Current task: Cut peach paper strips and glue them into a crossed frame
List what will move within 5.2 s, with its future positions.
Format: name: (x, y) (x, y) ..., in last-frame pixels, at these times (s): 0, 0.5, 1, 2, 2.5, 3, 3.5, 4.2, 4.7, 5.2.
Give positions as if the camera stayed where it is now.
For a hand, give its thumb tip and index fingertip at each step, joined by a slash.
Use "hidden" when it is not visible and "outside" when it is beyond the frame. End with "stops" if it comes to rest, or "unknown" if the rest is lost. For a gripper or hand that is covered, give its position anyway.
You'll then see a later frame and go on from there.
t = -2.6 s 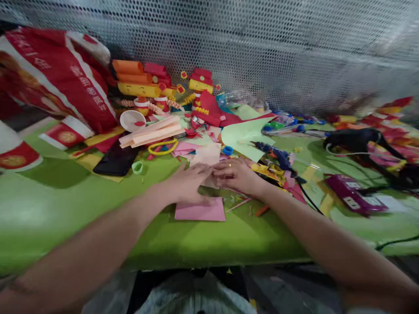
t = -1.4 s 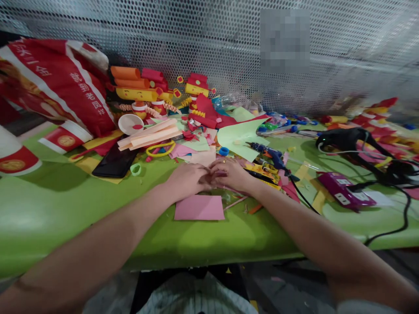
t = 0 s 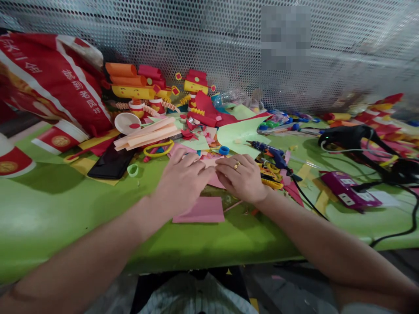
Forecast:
peach paper folded into a strip: (211, 166) (210, 159) (203, 173) (199, 171) (200, 172) (201, 173) (200, 173) (200, 172) (199, 171) (198, 170)
left hand: (209, 175)/(214, 167) (193, 162)/(199, 163) (185, 180)/(185, 186) (179, 178)/(172, 185) (183, 176)/(175, 183) (181, 177)/(173, 184) (179, 177)/(173, 183) (177, 177)/(175, 181) unknown
right hand: (217, 171)/(213, 172) (227, 161)/(222, 166) (216, 182)/(214, 184) (218, 175)/(223, 181) (218, 174)/(223, 180) (218, 174)/(224, 181) (217, 173)/(223, 179) (217, 174)/(223, 178) (218, 174)/(224, 177) (223, 173)/(216, 175)

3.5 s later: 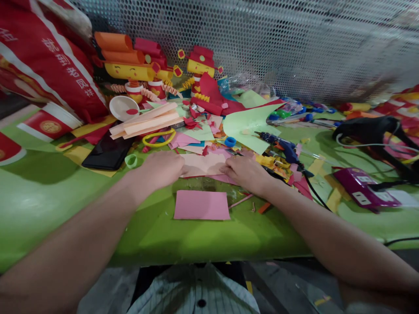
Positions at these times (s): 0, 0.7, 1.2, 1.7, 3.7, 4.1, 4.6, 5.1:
right hand: (222, 166)/(227, 172) (221, 167)/(227, 171) (222, 167)/(228, 170) (229, 166)/(221, 169) (228, 184)/(211, 179) (221, 184)/(209, 180) (224, 184)/(210, 179) (232, 180)/(218, 179)

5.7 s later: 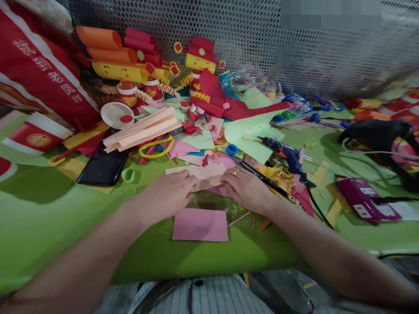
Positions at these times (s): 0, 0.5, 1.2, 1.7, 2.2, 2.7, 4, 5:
left hand: (191, 192)/(190, 193) (187, 188)/(192, 190) (182, 179)/(180, 185) (182, 180)/(179, 184) (181, 185)/(193, 187) (189, 186)/(193, 185) (183, 178)/(190, 182) (193, 169)/(193, 172)
right hand: (226, 182)/(220, 185) (226, 178)/(221, 181) (224, 174)/(222, 176) (223, 174)/(222, 175) (225, 176)/(220, 178) (226, 174)/(217, 175) (225, 173)/(218, 175) (227, 171)/(216, 169)

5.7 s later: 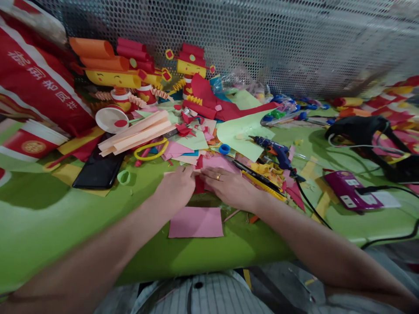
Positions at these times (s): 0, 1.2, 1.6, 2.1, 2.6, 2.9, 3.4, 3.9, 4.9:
peach paper folded into a strip: (198, 173) (201, 167) (215, 167) (231, 169) (233, 171) (231, 173) (217, 191) (211, 170) (208, 184)
left hand: (186, 182)/(189, 182) (188, 173)/(187, 175) (212, 178)/(207, 189) (219, 186)/(211, 197) (219, 191)/(208, 200) (217, 192)/(209, 200) (219, 193)/(214, 201) (202, 176)/(196, 183) (196, 187)/(188, 193)
right hand: (212, 184)/(199, 178) (216, 168)/(211, 170) (217, 172)/(206, 163) (225, 164)/(208, 169) (231, 162)/(214, 168) (239, 153)/(223, 162) (232, 161)/(219, 167) (243, 154)/(233, 156) (223, 180)/(217, 182)

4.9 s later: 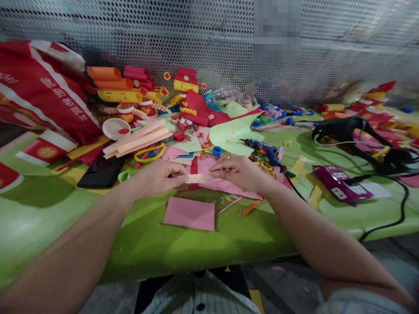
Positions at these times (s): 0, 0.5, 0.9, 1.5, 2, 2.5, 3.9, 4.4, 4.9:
peach paper folded into a strip: (200, 178) (214, 148) (238, 135) (234, 138) (232, 139) (235, 139) (230, 149) (227, 155) (225, 153)
scissors with yellow and red handles: (153, 152) (153, 152) (153, 152) (155, 149) (158, 145) (157, 133) (178, 168) (185, 176) (184, 174)
bunch of folded peach paper strips: (137, 140) (137, 140) (137, 140) (139, 134) (138, 132) (136, 174) (137, 158) stops
left hand: (188, 180)/(182, 187) (177, 154)/(176, 160) (151, 160)/(149, 163) (151, 152)/(149, 148) (152, 149)/(148, 142) (160, 144)/(158, 139) (175, 181)/(198, 179) (183, 190)/(206, 194) (183, 188)/(210, 190)
right hand: (213, 174)/(207, 176) (220, 158)/(222, 163) (235, 138)/(238, 144) (230, 144)/(233, 147) (230, 145)/(232, 148) (230, 144)/(235, 146) (230, 154)/(232, 156) (227, 162)/(226, 161) (226, 158)/(229, 158)

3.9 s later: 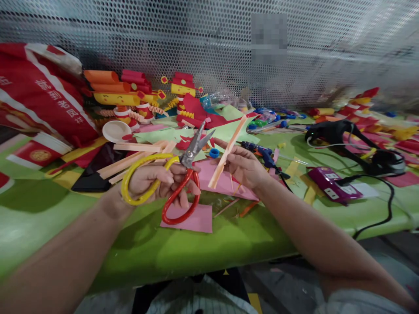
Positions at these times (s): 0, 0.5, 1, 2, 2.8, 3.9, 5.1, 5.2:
peach paper folded into a strip: (227, 152) (224, 157) (222, 155) (222, 157) (231, 142) (241, 136) (238, 139) (237, 138)
scissors with yellow and red handles: (175, 170) (182, 177) (181, 176) (180, 177) hidden (181, 164) stops
left hand: (173, 184)/(196, 181) (180, 192)/(204, 196) (180, 190)/(208, 192) (180, 189)/(207, 187) unknown
right hand: (227, 157)/(229, 158) (224, 164)/(223, 163) (223, 160)/(226, 160) (223, 164)/(222, 164) (225, 148)/(230, 151) (233, 141)/(238, 146) (231, 143)/(234, 147) (230, 144)/(234, 147)

